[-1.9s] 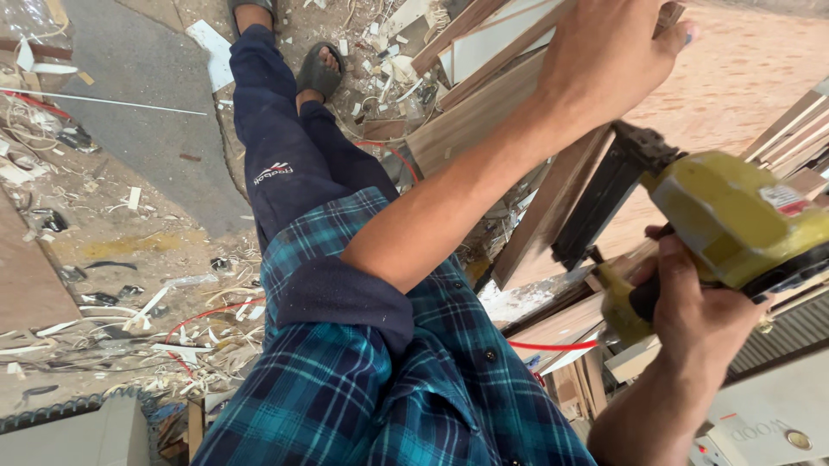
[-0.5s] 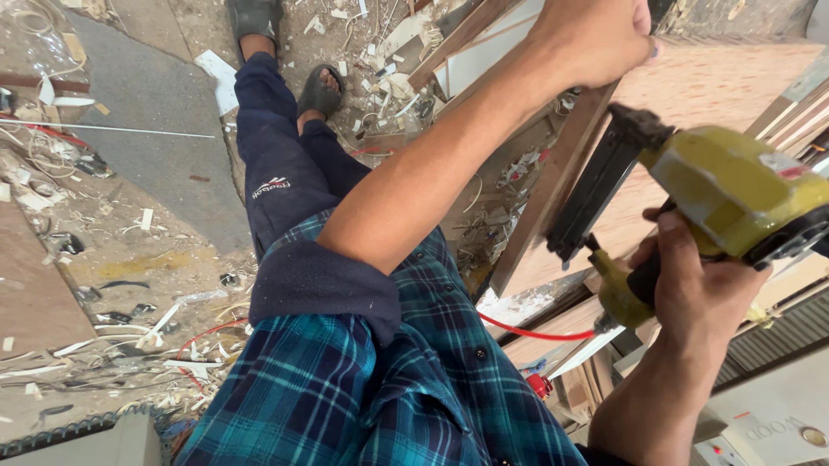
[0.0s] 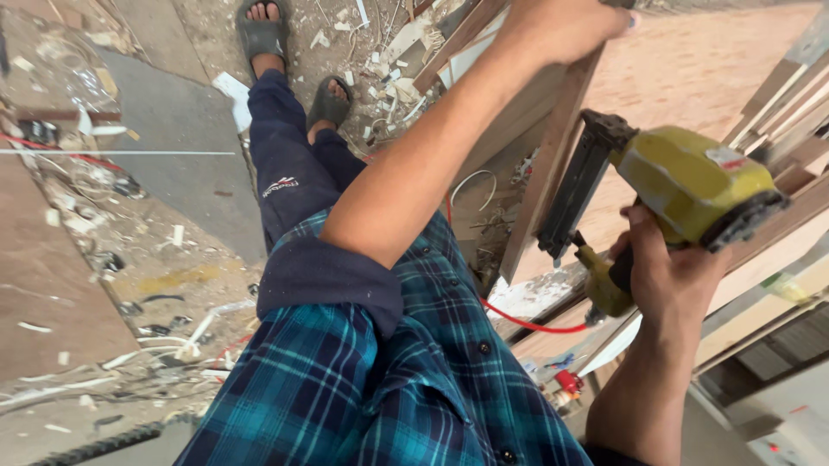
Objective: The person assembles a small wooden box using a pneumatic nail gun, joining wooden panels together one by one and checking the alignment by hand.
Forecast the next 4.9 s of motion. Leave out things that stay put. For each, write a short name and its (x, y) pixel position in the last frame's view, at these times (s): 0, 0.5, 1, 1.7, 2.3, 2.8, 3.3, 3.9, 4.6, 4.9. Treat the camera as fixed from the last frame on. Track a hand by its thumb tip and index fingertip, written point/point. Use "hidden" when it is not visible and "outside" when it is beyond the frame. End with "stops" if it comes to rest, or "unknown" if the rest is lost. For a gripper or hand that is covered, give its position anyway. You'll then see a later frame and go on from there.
shallow plywood box: (641, 116) outside hidden outside outside outside outside outside outside outside
yellow pneumatic nail gun: (661, 197) (719, 273) (760, 389) (665, 319) (640, 308) (603, 257) (590, 234) stops
narrow plywood strip: hidden hidden outside outside outside outside outside outside outside (636, 66)
left hand: (627, 21)/(600, 19) outside outside (788, 325)/outside (615, 205)/(647, 196) (568, 87)/(612, 61) outside outside (682, 90)/outside (587, 85)/outside
right hand: (639, 211)/(662, 191) (722, 300)/(757, 266) (749, 417)/(760, 380) (649, 342)/(681, 328) (637, 324)/(652, 309) (594, 264)/(601, 267) (654, 165)/(690, 160) outside outside outside

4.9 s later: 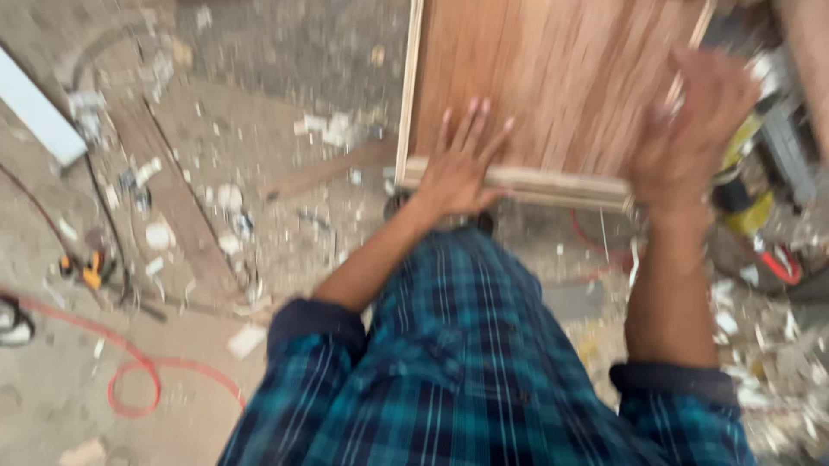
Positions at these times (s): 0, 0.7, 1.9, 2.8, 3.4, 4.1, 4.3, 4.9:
shallow plywood box: (551, 80) (541, 66) (549, 96) (579, 100) (587, 106) (599, 105) (590, 96) (596, 87)
yellow pneumatic nail gun: (758, 162) (758, 162) (674, 118) (588, 82) (590, 61) (552, 113) (545, 122) (562, 131)
narrow plywood strip: (521, 179) (514, 146) (502, 145) (518, 160) (548, 186) (549, 197) (544, 196) (549, 213)
left hand: (519, 193)/(514, 118) (551, 193)/(562, 149) (566, 200)/(567, 170) (574, 220)/(572, 204) (467, 129)/(444, 128) (465, 141)/(445, 143) (459, 144)/(442, 143) (462, 174)/(439, 160)
right hand: (632, 104)/(639, 75) (590, 195)/(605, 166) (669, 137)/(713, 85) (584, 112)/(624, 77) (586, 86)/(631, 50) (557, 153)/(602, 101) (560, 162)/(596, 119) (570, 162)/(608, 102)

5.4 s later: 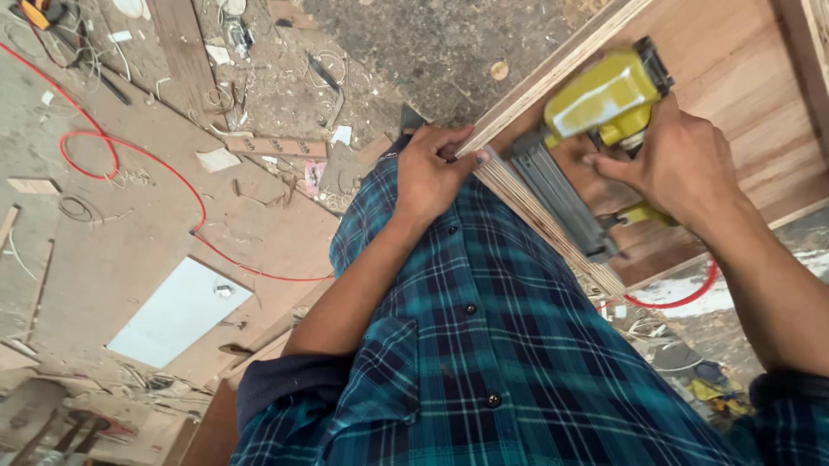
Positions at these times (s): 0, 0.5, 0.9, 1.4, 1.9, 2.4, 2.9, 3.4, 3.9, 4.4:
shallow plywood box: (667, 129) (682, 134) (681, 148) (654, 133) (704, 198) (761, 61) (714, 62) (717, 46) (802, 27) outside
yellow pneumatic nail gun: (598, 129) (672, 192) (630, 113) (721, 296) (603, 372) outside outside outside (672, 236) (542, 211)
narrow plywood strip: (554, 217) (570, 212) (579, 201) (562, 184) hidden hidden hidden hidden hidden hidden
left hand: (484, 157)/(468, 129) (500, 127)/(484, 106) (519, 97)/(507, 80) (529, 164)/(549, 121) (683, 248)/(724, 175) outside outside outside outside outside
right hand: (597, 167)/(659, 126) (668, 218)/(730, 187) (639, 138)/(707, 103) (702, 314)/(721, 318) (599, 368)/(612, 364) outside outside outside (642, 249)/(646, 232) (511, 234)/(522, 218)

